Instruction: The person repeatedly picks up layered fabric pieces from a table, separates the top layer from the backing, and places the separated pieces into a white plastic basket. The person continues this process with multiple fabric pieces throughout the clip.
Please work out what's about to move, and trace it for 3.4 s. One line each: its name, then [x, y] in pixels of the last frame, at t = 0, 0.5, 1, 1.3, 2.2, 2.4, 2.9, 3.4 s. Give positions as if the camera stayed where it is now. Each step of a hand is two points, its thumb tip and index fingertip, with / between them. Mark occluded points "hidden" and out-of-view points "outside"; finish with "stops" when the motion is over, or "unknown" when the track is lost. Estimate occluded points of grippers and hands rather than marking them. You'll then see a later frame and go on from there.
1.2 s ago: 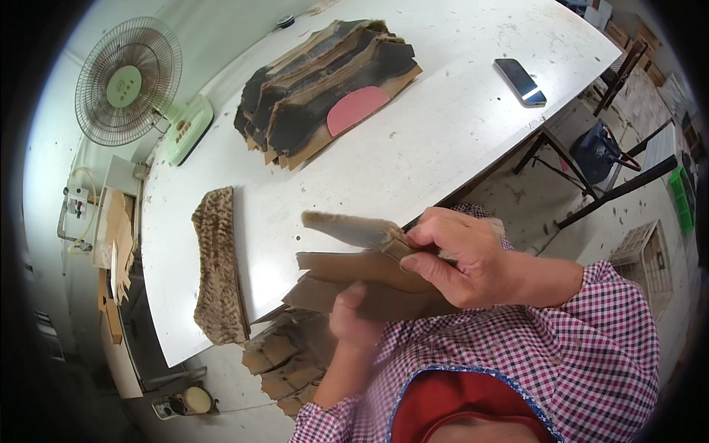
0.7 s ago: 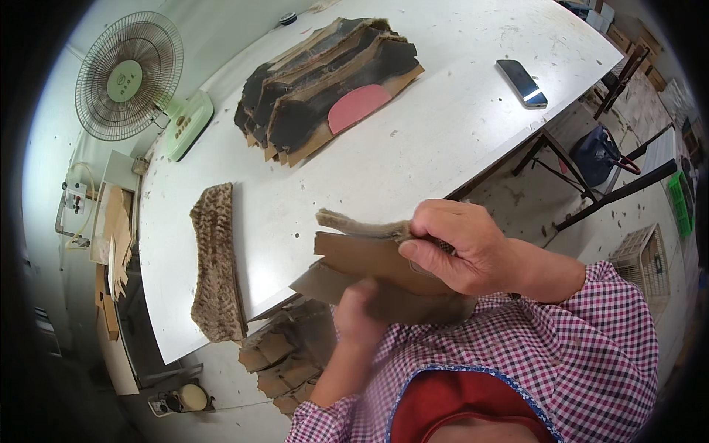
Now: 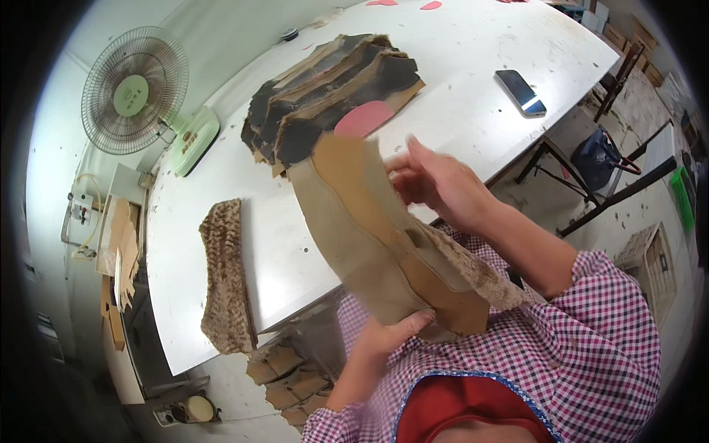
tan and olive suede boot panel with fur lining: [382, 241] [371, 247] [362, 239] [332, 252] [333, 242] [333, 243] [331, 241] [331, 233]
left hand: [425, 320]/[423, 280] [406, 326]/[400, 277] [406, 308]/[394, 256] [375, 302]/[354, 256] [385, 311]/[371, 266] [386, 304]/[367, 261] [393, 304]/[376, 266] [411, 297]/[397, 267]
right hand: [411, 145]/[379, 177] [447, 181]/[441, 193] [390, 232]/[384, 243] [443, 182]/[434, 162] [442, 280]/[447, 266] [430, 266]/[437, 249] [418, 268]/[423, 252] [418, 272]/[426, 262]

